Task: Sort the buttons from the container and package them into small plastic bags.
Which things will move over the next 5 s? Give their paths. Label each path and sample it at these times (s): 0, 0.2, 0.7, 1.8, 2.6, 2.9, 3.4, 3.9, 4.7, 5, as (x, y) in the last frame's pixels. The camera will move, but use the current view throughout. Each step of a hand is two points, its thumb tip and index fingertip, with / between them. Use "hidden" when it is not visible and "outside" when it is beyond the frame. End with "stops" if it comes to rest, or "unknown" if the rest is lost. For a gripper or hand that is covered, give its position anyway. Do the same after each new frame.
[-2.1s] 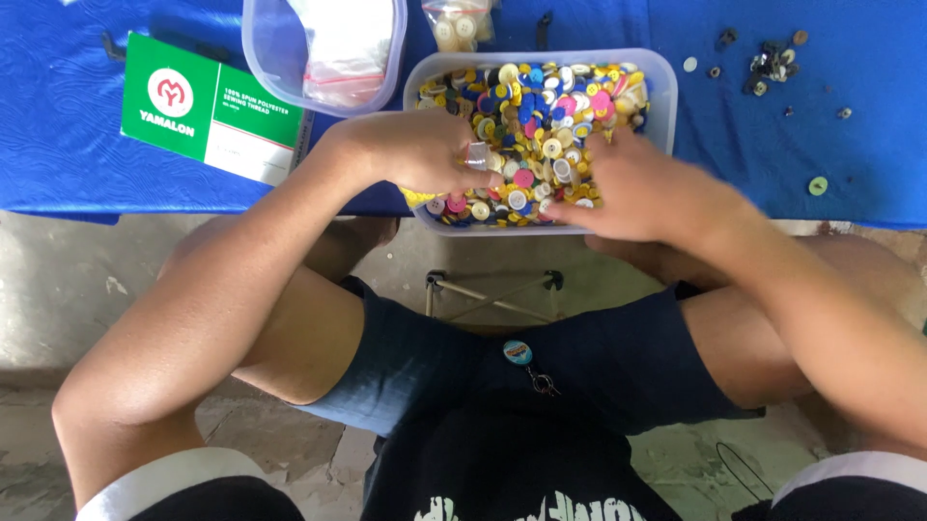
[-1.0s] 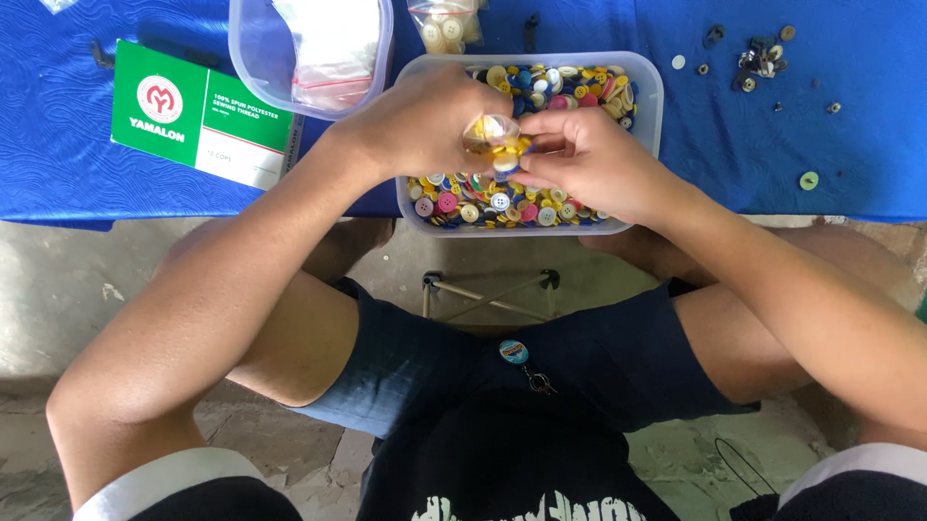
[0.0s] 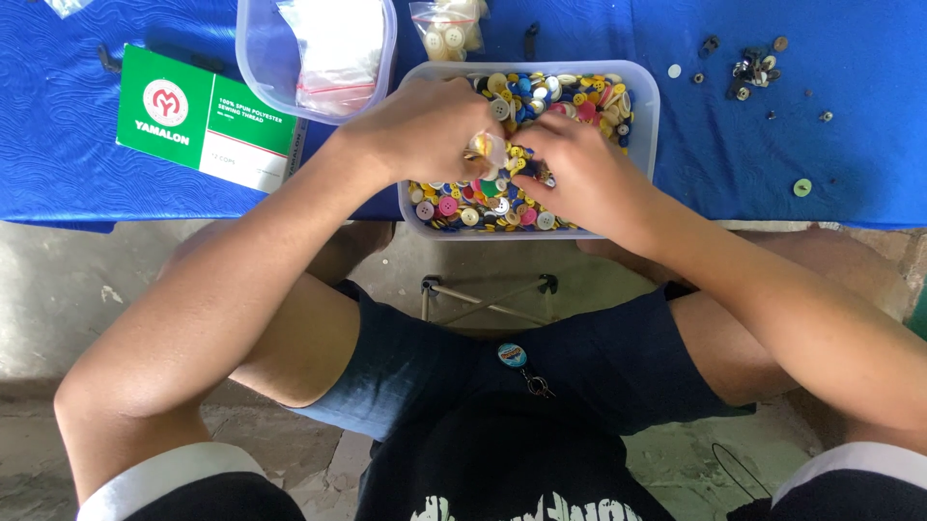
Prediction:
small clear plastic bag of yellow buttons: (485, 149) (472, 151) (498, 139) (493, 126) (493, 111) (495, 107) (496, 111) (497, 115) (480, 73) (491, 105)
pinch of small yellow buttons: hidden hidden hidden (512, 152) (514, 142) (518, 132) (518, 137) (519, 137) (525, 119) (534, 107)
left hand: (488, 167)/(502, 160) (476, 177)/(471, 164) (511, 161)/(511, 132) (509, 147)/(487, 147) (513, 138)/(502, 119) (513, 124)/(506, 115) (510, 131)/(500, 124) (514, 139)/(500, 125) (516, 93)/(513, 85) (508, 134)/(514, 111)
right hand: (519, 178)/(516, 146) (519, 170)/(514, 147) (513, 163)/(515, 155) (511, 159)/(504, 144) (524, 151)/(506, 126) (525, 141)/(509, 117) (519, 155)/(508, 125) (508, 157)/(504, 138) (524, 135)/(507, 119) (531, 127)/(516, 105)

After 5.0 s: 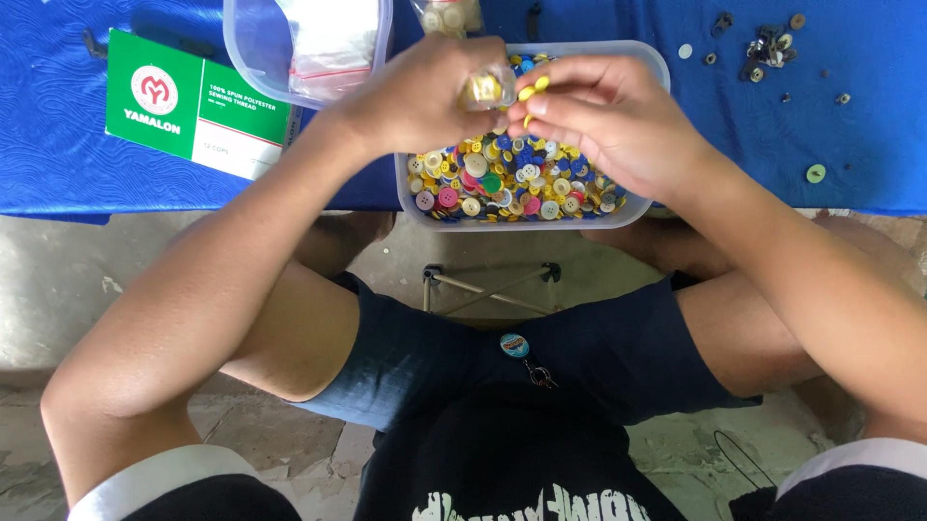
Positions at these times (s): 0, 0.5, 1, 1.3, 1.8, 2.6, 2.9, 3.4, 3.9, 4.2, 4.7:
small clear plastic bag of yellow buttons: (488, 88) (512, 93) (513, 93) (509, 83) (505, 61) (510, 111) (508, 107) (515, 107) (511, 93) stops
pinch of small yellow buttons: hidden hidden hidden hidden hidden (532, 137) (531, 136) (549, 131) (553, 133) (555, 131) (556, 126)
left hand: (506, 119)/(513, 94) (552, 117)/(530, 125) (549, 116)/(553, 114) (561, 102)/(559, 107) (545, 82)/(523, 84) (520, 147)/(515, 114) (523, 143)/(515, 125) (543, 141)/(544, 115) (545, 129)/(540, 105) (544, 130)/(538, 108) (546, 137)/(534, 96)
right hand: (530, 111)/(514, 88) (537, 90)/(531, 65) (529, 87)/(527, 81) (569, 52)/(555, 44) (578, 139)/(578, 131) (540, 135)/(553, 154) (534, 150)/(524, 155) (558, 139)/(540, 132) (558, 131)/(535, 114) (548, 160)/(532, 126) (552, 137)/(531, 110)

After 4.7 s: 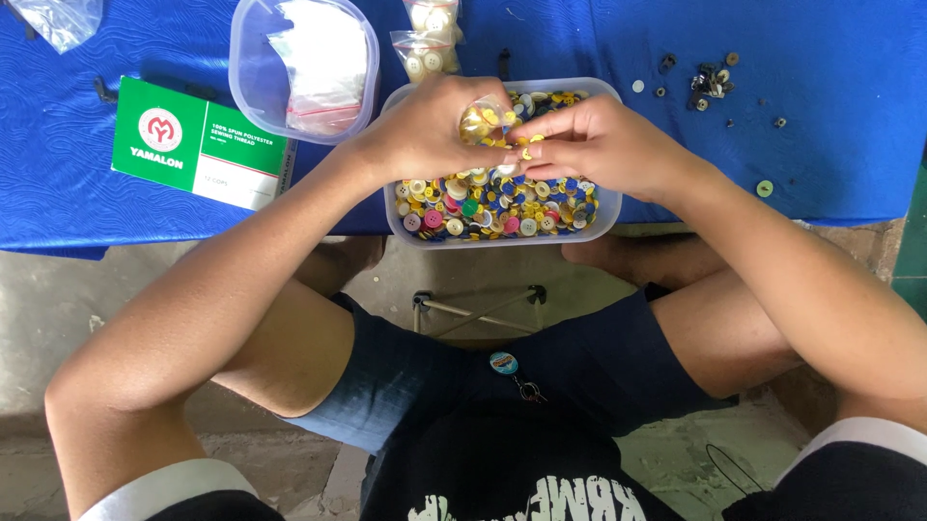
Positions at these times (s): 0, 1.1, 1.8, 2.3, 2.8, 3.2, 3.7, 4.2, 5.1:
small clear plastic bag of yellow buttons: (485, 120) (486, 119) (493, 118) (482, 101) (485, 99) (483, 97) (500, 129) (469, 98) (511, 135)
pinch of small yellow buttons: (529, 148) hidden (519, 156) (546, 119) (551, 118) (548, 117) (532, 147) (560, 106) hidden
left hand: (520, 157)/(508, 122) (511, 145)/(506, 128) (525, 147)/(517, 127) (516, 114)/(512, 111) (521, 110)/(514, 97) (517, 106)/(520, 95) (523, 144)/(546, 104) (510, 121)/(488, 110) (553, 156)/(541, 144)
right hand: (525, 157)/(506, 135) (532, 147)/(500, 135) (517, 168)/(504, 168) (543, 127)/(516, 116) (549, 119)/(520, 112) (546, 120)/(519, 113) (528, 142)/(519, 139) (566, 103)/(533, 100) (532, 143)/(504, 120)

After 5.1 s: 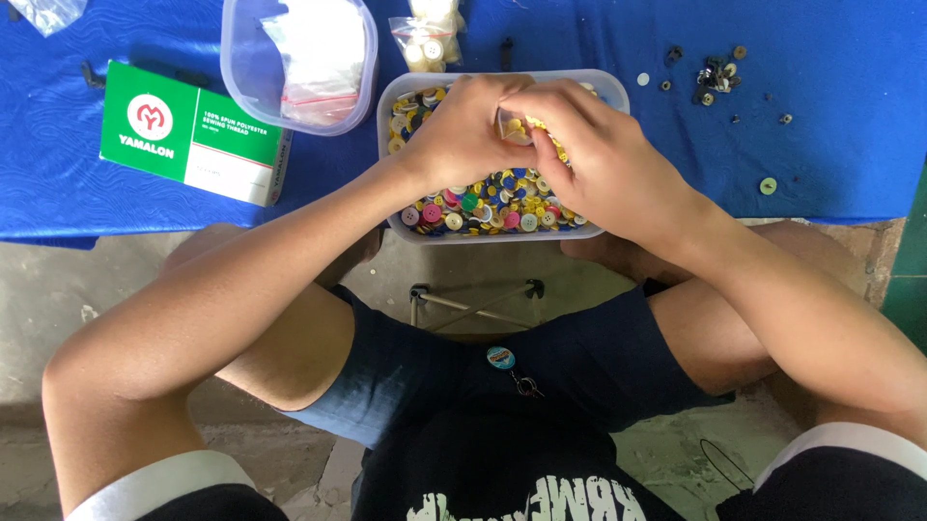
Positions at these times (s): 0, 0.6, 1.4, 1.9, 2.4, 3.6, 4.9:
small clear plastic bag of yellow buttons: (514, 126) (501, 140) (480, 130) (469, 117) (474, 109) (475, 119) (482, 137)
left hand: (557, 148)/(545, 135) (531, 171)/(521, 150) (497, 133)/(470, 142) (477, 122)/(452, 147) (498, 115)/(498, 117) (498, 132)/(466, 143) (499, 156)/(504, 142)
right hand: (536, 134)/(508, 109) (555, 134)/(509, 127) (570, 164)/(571, 167) (526, 167)/(521, 158) (524, 138)/(529, 133) (530, 155)/(522, 159) (508, 159)/(499, 149)

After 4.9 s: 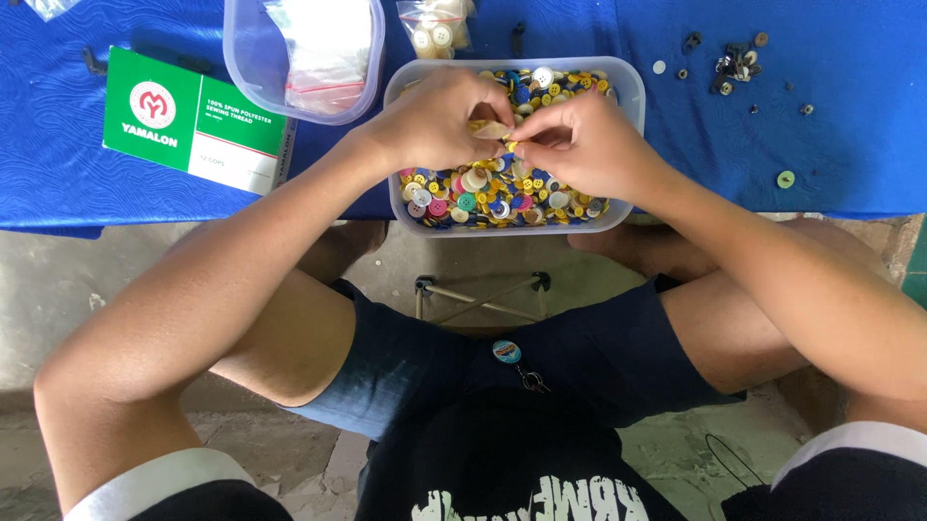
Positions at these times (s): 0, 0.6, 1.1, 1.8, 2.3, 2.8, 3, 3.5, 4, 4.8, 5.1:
small clear plastic bag of yellow buttons: (488, 129) (486, 111) (483, 104) (496, 111) (495, 107) (496, 108) (494, 107) (488, 104) (494, 111) (493, 120) (493, 126)
pinch of small yellow buttons: (511, 145) (520, 125) (521, 125) (525, 123) (528, 121) (525, 121) (524, 117) hidden hidden hidden hidden
left hand: (506, 149)/(511, 133) (518, 129)/(512, 127) (510, 118)/(503, 130) (532, 132)/(508, 140) (517, 121)/(510, 125) (523, 118)/(508, 121) (527, 118)/(489, 128) (512, 113)/(493, 127) (515, 120)/(513, 116) (503, 127)/(508, 118) (500, 136)/(507, 127)
right hand: (515, 151)/(506, 141) (521, 135)/(516, 126) (532, 134)/(521, 116) (524, 133)/(524, 117) (538, 108)/(518, 104) (527, 121)/(520, 106) (525, 121)/(523, 107) (525, 136)/(520, 115) (556, 112)/(526, 107) (535, 150)/(538, 136) (532, 155)/(529, 138)

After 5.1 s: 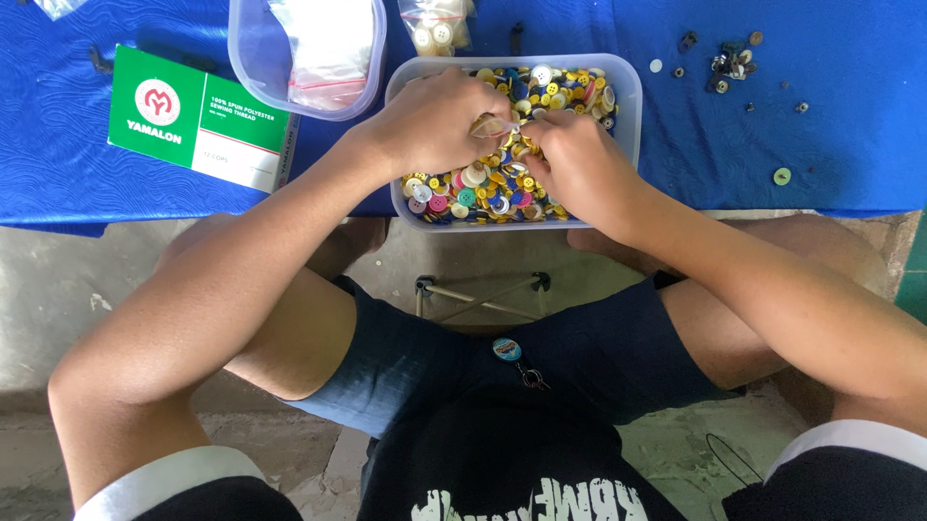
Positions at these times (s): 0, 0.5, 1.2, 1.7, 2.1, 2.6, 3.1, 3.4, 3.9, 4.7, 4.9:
small clear plastic bag of yellow buttons: (491, 127) (489, 131) (479, 97) (478, 102) (476, 118) (474, 123) (493, 132) (484, 129) (470, 120) (488, 139) (489, 140)
pinch of small yellow buttons: hidden hidden (516, 97) (515, 88) (512, 107) (519, 91) (532, 108) (523, 106) (528, 103) hidden hidden
left hand: (498, 138)/(504, 128) (491, 140)/(473, 149) (476, 107)/(491, 83) (480, 99)/(485, 85) (490, 97)/(496, 99) (499, 106)/(505, 103) (519, 120)/(535, 101) (513, 114)/(533, 88) (500, 135)/(477, 128) (493, 140)/(486, 140) (492, 146)/(487, 142)
right hand: (529, 156)/(526, 139) (537, 158)/(531, 154) (517, 110)/(514, 86) (519, 104)/(511, 90) (525, 116)/(511, 103) (529, 95)/(518, 84) (530, 108)/(514, 94) (527, 116)/(509, 98) (541, 116)/(520, 90) (514, 131)/(488, 123) (512, 135)/(485, 128)

